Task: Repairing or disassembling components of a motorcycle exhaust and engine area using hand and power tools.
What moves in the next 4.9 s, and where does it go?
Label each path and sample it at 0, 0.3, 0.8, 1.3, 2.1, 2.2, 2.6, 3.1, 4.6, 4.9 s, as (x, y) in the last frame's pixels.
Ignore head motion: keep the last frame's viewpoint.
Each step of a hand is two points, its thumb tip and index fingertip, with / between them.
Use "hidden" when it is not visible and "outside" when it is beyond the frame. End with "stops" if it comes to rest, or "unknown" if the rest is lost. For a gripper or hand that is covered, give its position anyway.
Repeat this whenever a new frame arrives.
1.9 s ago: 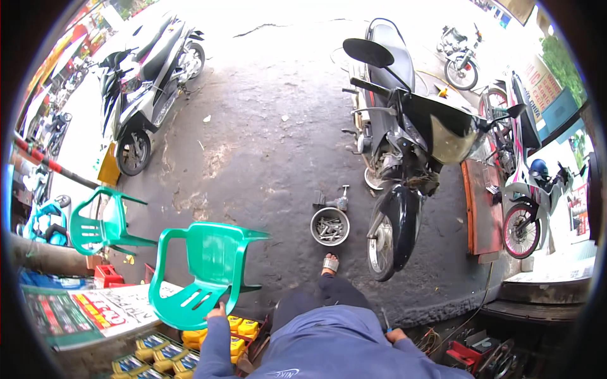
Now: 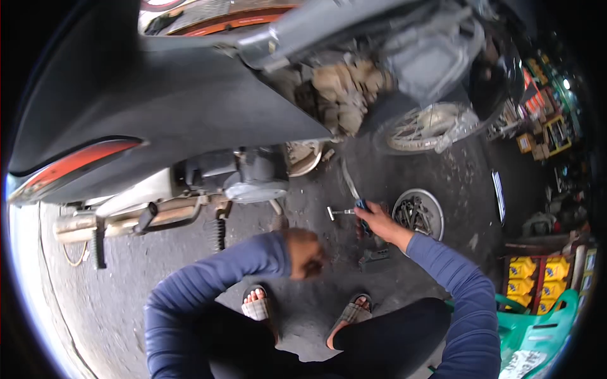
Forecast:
blue-handled wire brush: (356, 194) (340, 167) (337, 195) (343, 171) (367, 190) (362, 200) (337, 156) (320, 153) (312, 142) (336, 145)
left hand: (319, 267)/(314, 261) (280, 317)/(277, 315) (278, 305)/(275, 302) (260, 267)/(260, 260) (260, 259)/(258, 252) (271, 254)/(273, 241) (284, 237)/(285, 233) (280, 235)/(283, 233) (283, 235)/(285, 233) (290, 237)/(291, 233)
right hand: (355, 208)/(356, 211) (328, 170)/(324, 177) (329, 198)/(330, 203) (340, 187)/(344, 181) (358, 199)/(362, 200) (357, 202)/(353, 207) (333, 151)/(324, 155) (331, 164)/(323, 167) (310, 153)/(308, 154) (327, 143)/(323, 146)

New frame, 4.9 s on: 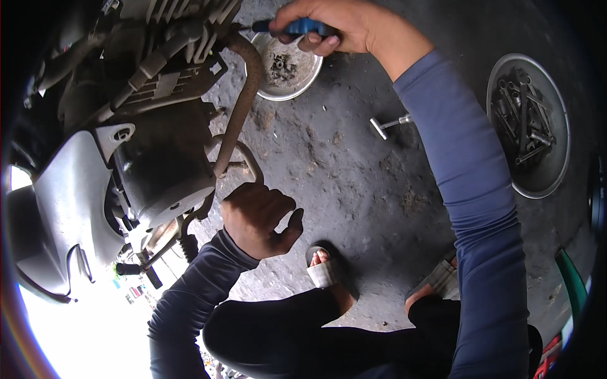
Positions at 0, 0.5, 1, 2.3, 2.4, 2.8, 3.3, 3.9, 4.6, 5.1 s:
blue-handled wire brush: (270, 27) (259, 27) (276, 32) (557, 241) stops
teal cordless impact driver: (467, 124) (467, 124) (467, 124) (459, 141) (455, 140) (459, 137) (445, 121) (341, 131) (326, 135) (340, 133)
long steel socket: (378, 129) (378, 129) (378, 129) (358, 125) (360, 122) (354, 128) (308, 120) hidden hidden (254, 40)
left hand: (293, 214)/(291, 210) (294, 211)/(286, 212) (302, 212)/(293, 210) (375, 116)/(364, 109) (379, 119)/(368, 112) (375, 119)/(366, 111) (334, 102)/(322, 90) (268, 41)/(275, 26) (289, 75)/(303, 73) (359, 150)/(339, 134)
right hand: (274, 30)/(278, 37) (263, 32)/(279, 34) (283, 28)/(293, 36) (453, 132)/(474, 103) (454, 144)/(474, 121) (455, 148)/(467, 125) (448, 129)/(464, 103) (329, 93)/(336, 100) (306, 107)/(314, 123) (322, 102)/(321, 126)

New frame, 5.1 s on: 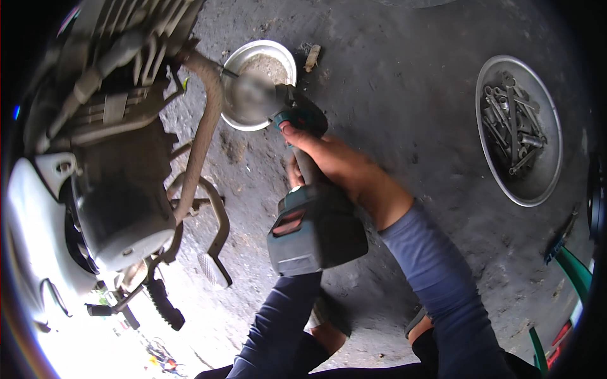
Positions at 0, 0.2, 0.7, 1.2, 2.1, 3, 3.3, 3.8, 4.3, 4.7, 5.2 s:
teal cordless impact driver: (308, 166) (294, 163) (288, 161) (270, 182) (265, 175) (323, 159) (343, 169) (332, 162) (311, 169) (305, 172) (309, 188)
long steel socket: (203, 61) (184, 72) (190, 84) (171, 105) (165, 102) (207, 70) (233, 86) (226, 72) (201, 90) (218, 75) (225, 81)
left hand: (333, 183)/(309, 167) (316, 183)/(290, 166) (319, 171)/(287, 151) (341, 172)/(307, 148) unknown
right hand: (286, 131)/(287, 159) (279, 140)/(286, 153) (278, 147)/(293, 143) (263, 164)/(274, 158) (257, 158)/(268, 152) (308, 153)/(326, 147) (330, 164)/(349, 155) (320, 160)/(326, 148) (298, 167)/(300, 158) (300, 154)/(293, 159) (308, 202)/(297, 169)

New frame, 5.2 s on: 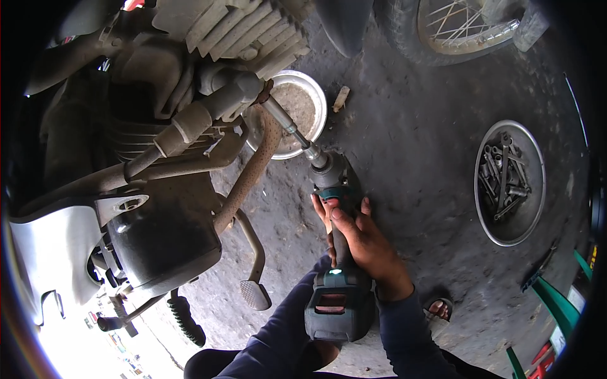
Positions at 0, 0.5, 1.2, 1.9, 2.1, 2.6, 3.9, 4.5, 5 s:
teal cordless impact driver: (337, 223) (334, 220) (445, 214) (432, 229) stops
long steel socket: (279, 114) (268, 112) (366, 182) stops
left hand: (353, 191)/(327, 180) (358, 199)/(332, 185) (352, 196)/(331, 177) outside/(240, 353) unknown
right hand: (335, 234)/(330, 206) (331, 199)/(323, 212) (432, 226)/(450, 216) outside outside unknown

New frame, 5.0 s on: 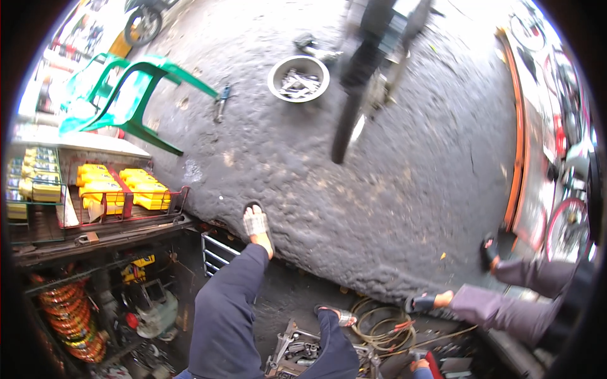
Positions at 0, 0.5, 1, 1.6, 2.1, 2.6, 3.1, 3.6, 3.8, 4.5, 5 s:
long steel socket: (345, 37) (345, 37) (345, 37) (345, 37) (345, 37) (352, 34) (371, 11) (371, 10) (371, 12) (374, 17) hidden
steel-handled hammer: (369, 343) (353, 268) (233, 1) outside (248, 70) (256, 65) (276, 48) (308, 36) (323, 30) (348, 18) (341, 16)
left hand: (262, 216)/(258, 208) (216, 218)/(217, 218) (155, 35)/(153, 43) outside (331, 43)/(328, 47) (352, 43)/(351, 48) (375, 21)/(375, 24) (376, 20)/(374, 24) (376, 21)/(375, 26) (377, 22)/(382, 35) (360, 18)/(361, 19)
right hand: (416, 354)/(419, 354) (341, 279)/(351, 290) (223, 6)/(238, 7) outside (246, 57)/(242, 59) (257, 56)/(253, 60) (284, 39)/(280, 39) (310, 27)/(305, 27) (326, 28)/(318, 23) (353, 22)/(345, 14) (353, 22)/(345, 16)

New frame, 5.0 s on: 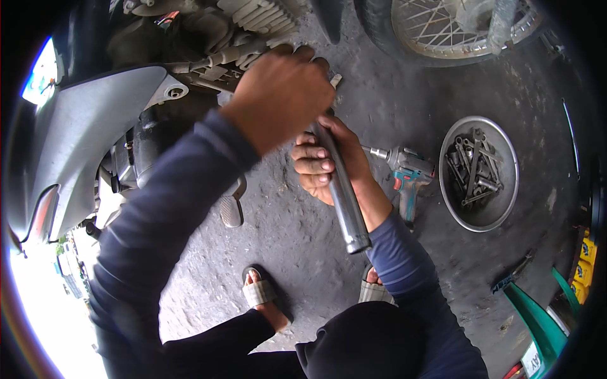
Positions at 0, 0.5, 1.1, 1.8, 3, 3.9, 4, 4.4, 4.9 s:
teal cordless impact driver: (409, 185) (409, 185) (409, 185) (409, 185) (333, 171) (323, 176) (324, 175) (334, 172) (341, 173)
steel-handled hammer: (328, 152) (308, 148) (299, 143) (309, 206) (356, 252) stops
left hand: (306, 98)/(303, 96) (283, 69)/(276, 71) (282, 65)/(275, 68) (285, 70)/(279, 71) (289, 64)/(282, 65) (295, 74)/(288, 71) (294, 74)/(288, 71) (311, 153)/(310, 148) (292, 134)/(332, 141)
right hand: (328, 108)/(323, 140) (316, 113)/(305, 141) (311, 112)/(299, 140) (298, 202)/(301, 217) (339, 134)/(324, 153) (323, 139)/(313, 158) (320, 139)/(312, 159) (325, 147)/(324, 165) (325, 147)/(326, 165)

